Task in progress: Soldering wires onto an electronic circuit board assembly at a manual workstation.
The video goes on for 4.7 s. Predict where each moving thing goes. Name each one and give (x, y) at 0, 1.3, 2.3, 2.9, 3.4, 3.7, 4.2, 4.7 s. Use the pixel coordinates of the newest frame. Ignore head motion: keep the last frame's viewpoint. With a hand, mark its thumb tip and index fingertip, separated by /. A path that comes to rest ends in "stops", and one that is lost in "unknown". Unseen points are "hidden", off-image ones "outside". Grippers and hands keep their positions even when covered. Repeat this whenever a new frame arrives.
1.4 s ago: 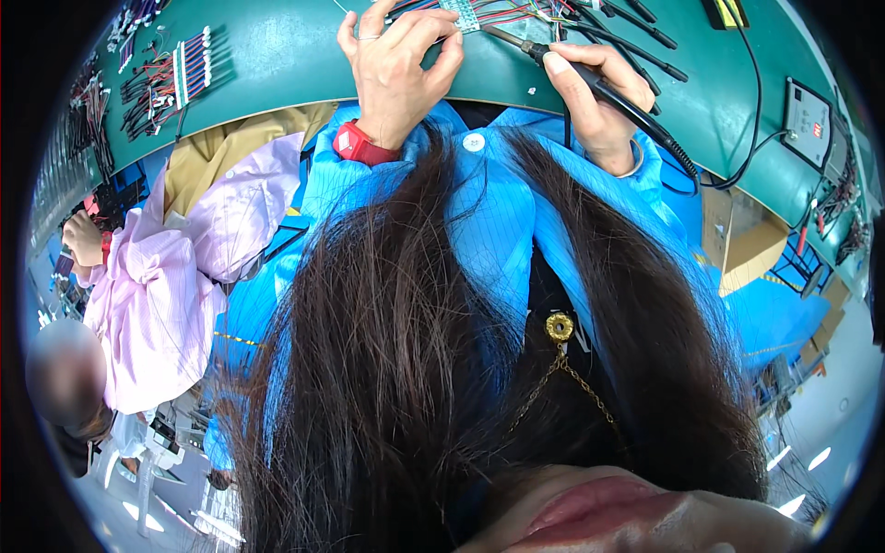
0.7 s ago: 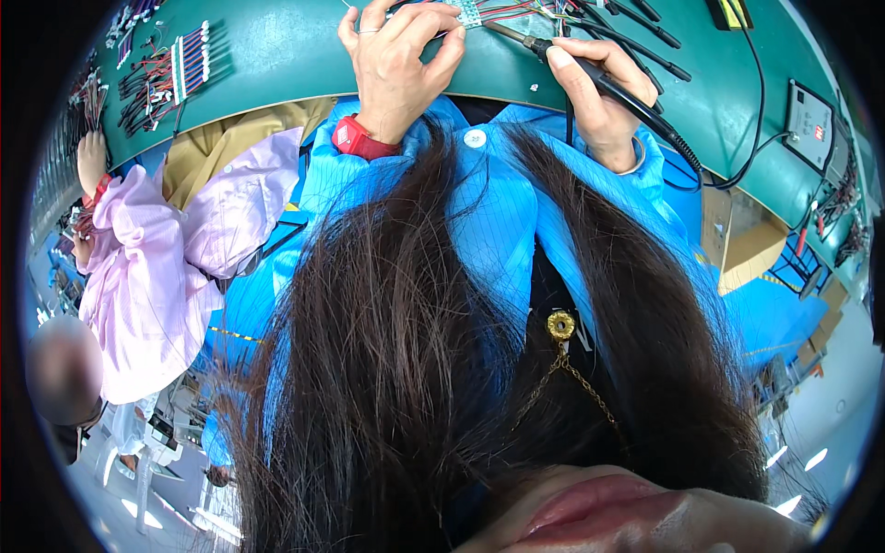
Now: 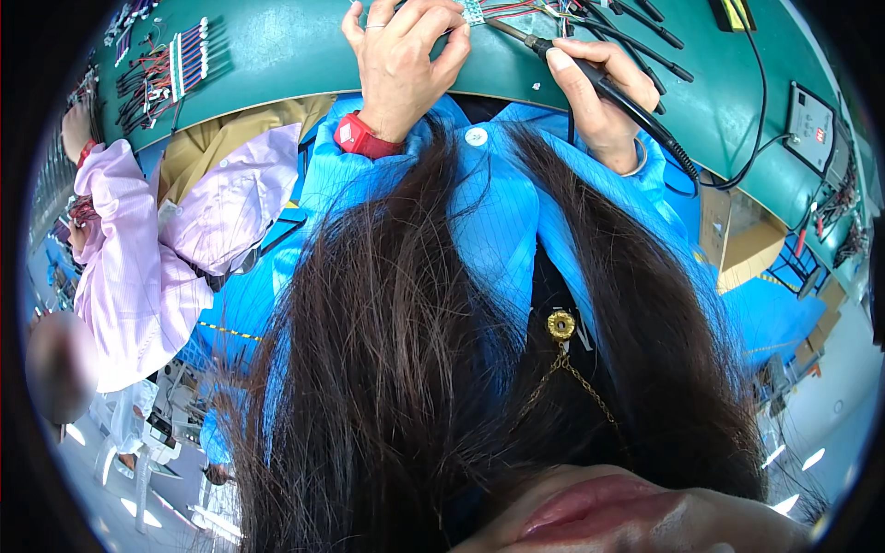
black soldering iron: (590, 73) (589, 72) (579, 76) (590, 77) (812, 100) (802, 51) (768, 4) (768, 4)
green circuit board strip with wires: (473, 10) (476, 14) hidden (468, 3) outside outside outside outside
right hand: (550, 55)/(559, 40) (554, 56)/(560, 43) (542, 59)/(549, 46) (558, 60)/(568, 48) (809, 66)/(811, 66) unknown

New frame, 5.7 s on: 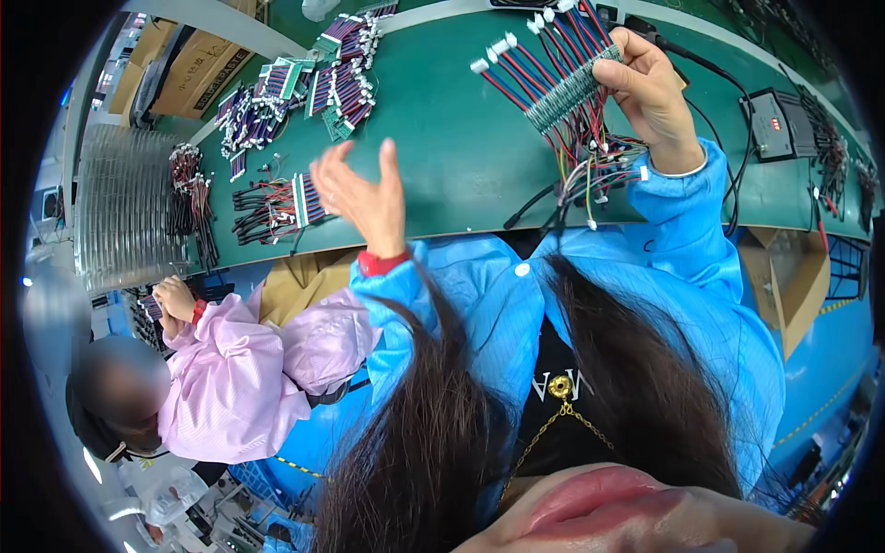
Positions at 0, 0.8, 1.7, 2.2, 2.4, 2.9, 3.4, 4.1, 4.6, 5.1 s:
green circuit board strip with wires: (573, 91) (466, 120) (473, 126) (468, 128) (468, 128) (468, 128) (471, 128) (472, 123) (462, 124) (334, 31)
left hand: (381, 151)/(342, 142) (424, 131)/(438, 123) (434, 133)/(446, 124) (430, 137)/(443, 125) (429, 138)/(443, 124) (429, 137)/(443, 123) (431, 138)/(444, 124) (423, 132)/(396, 102) (436, 134)/(397, 100) (340, 39)/(349, 34)
right hand: (596, 68)/(602, 61) (489, 119)/(490, 95) (492, 125)/(496, 97) (487, 126)/(490, 97) (486, 126)/(490, 97) (486, 126)/(490, 97) (488, 126)/(491, 98) (499, 129)/(499, 103) (501, 126)/(502, 102) (533, 77)/(541, 28)

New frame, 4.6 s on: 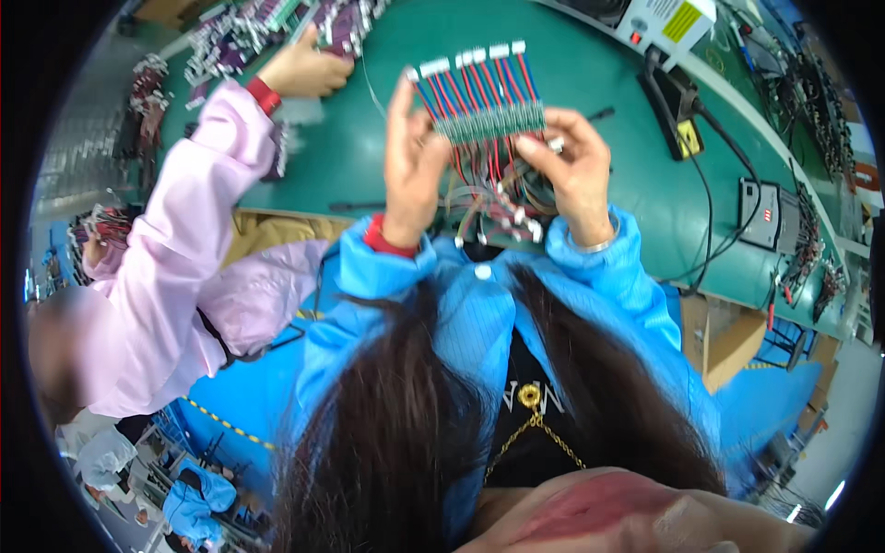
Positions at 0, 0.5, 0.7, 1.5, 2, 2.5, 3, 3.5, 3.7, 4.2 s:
green circuit board strip with wires: (488, 123) outside hidden outside hidden hidden hidden hidden hidden hidden
green circuit board strip with wires: (265, 145) (265, 145) (265, 145) (265, 145) (265, 145) (265, 145) (359, 129) (521, 154) (498, 138) (486, 37)
left hand: (461, 128)/(428, 70) outside unknown
right hand: (530, 142)/(540, 116) (598, 119)/(630, 71) (585, 120)/(605, 85) (556, 135)/(569, 99) (559, 135)/(573, 102) (540, 127)/(550, 94) (519, 149)/(516, 110) (545, 162)/(529, 139) (525, 142)/(519, 127) (543, 38)/(550, 19)

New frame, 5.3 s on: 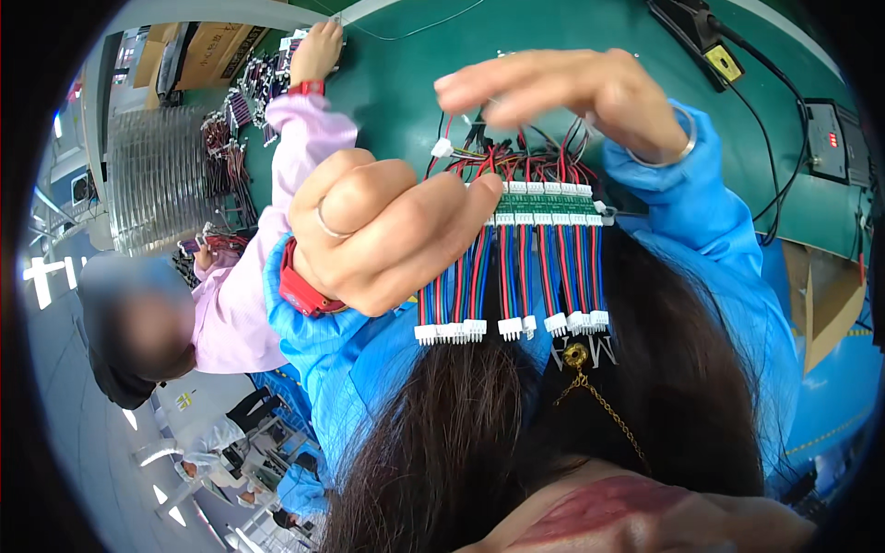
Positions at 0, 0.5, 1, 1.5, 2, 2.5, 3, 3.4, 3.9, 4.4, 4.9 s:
green circuit board strip with wires: (526, 205) (531, 199) (451, 76) (453, 52) (452, 65) (453, 56) (457, 63) (444, 71) (439, 78) (429, 78) (437, 77)
left hand: (439, 213)/(479, 179) (447, 216)/(486, 186) (446, 90)/(440, 83) (444, 53)/(454, 60) (449, 63)/(455, 71) (446, 63)/(453, 61) (450, 69)/(455, 67) (439, 68)/(445, 70) (430, 79)/(435, 82) (423, 69)/(436, 63) (438, 75)/(443, 82)
right hand: (598, 99)/(473, 117) (494, 139)/(460, 139) (519, 69)/(486, 63) (454, 79)/(439, 78) (467, 94)/(444, 91) (464, 97)/(447, 95) (459, 124)/(434, 95) (465, 155)/(432, 120) (447, 149)/(430, 138) (439, 128)/(419, 117) (455, 143)/(425, 128)

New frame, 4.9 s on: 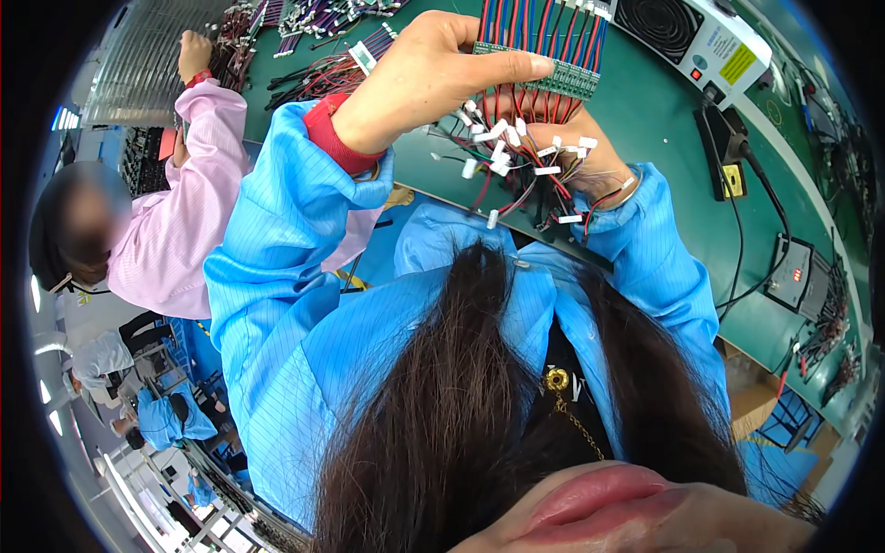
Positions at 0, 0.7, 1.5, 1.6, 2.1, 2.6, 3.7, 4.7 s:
green circuit board strip with wires: (536, 71) (531, 73) (526, 78) (526, 81) (525, 81) (521, 104) (485, 103) (485, 120)
left hand: (537, 69)/(529, 76) (534, 67)/(532, 63) (530, 69)/(537, 75) (535, 75)/(539, 82) (529, 73)/(518, 91) (513, 106)/(515, 113) (475, 106)/(480, 113) (438, 132)/(455, 135)
right hand: (509, 135)/(485, 106) (493, 127)/(487, 86) (490, 123)/(475, 108) (493, 141)/(481, 115) (502, 162)/(475, 142) (535, 196)/(554, 184) (495, 154)/(520, 90) (518, 145)/(524, 103)

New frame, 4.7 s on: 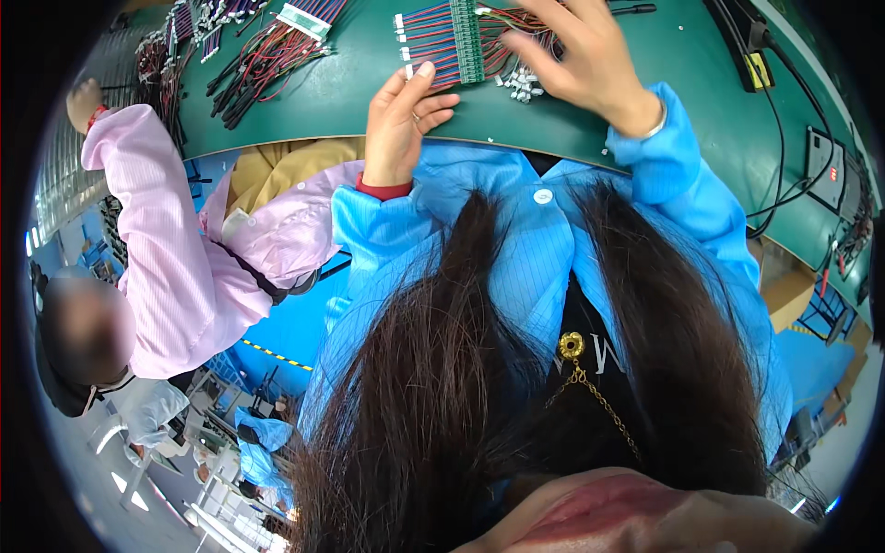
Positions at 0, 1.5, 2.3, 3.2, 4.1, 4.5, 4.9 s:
green circuit board strip with wires: (466, 39) (470, 32) (473, 35) (474, 36) (486, 28) stops
left hand: (413, 67)/(434, 65) (478, 60)/(457, 24) (505, 69)/(493, 43) (508, 67)/(495, 45) (515, 53)/(498, 8) stops
right hand: (518, 57)/(512, 6) (539, 118)/(517, 73) (525, 69)/(493, 29) (512, 52)/(485, 8) (589, 86)/(558, 67) (566, 76)/(550, 55) (568, 102)/(541, 42)

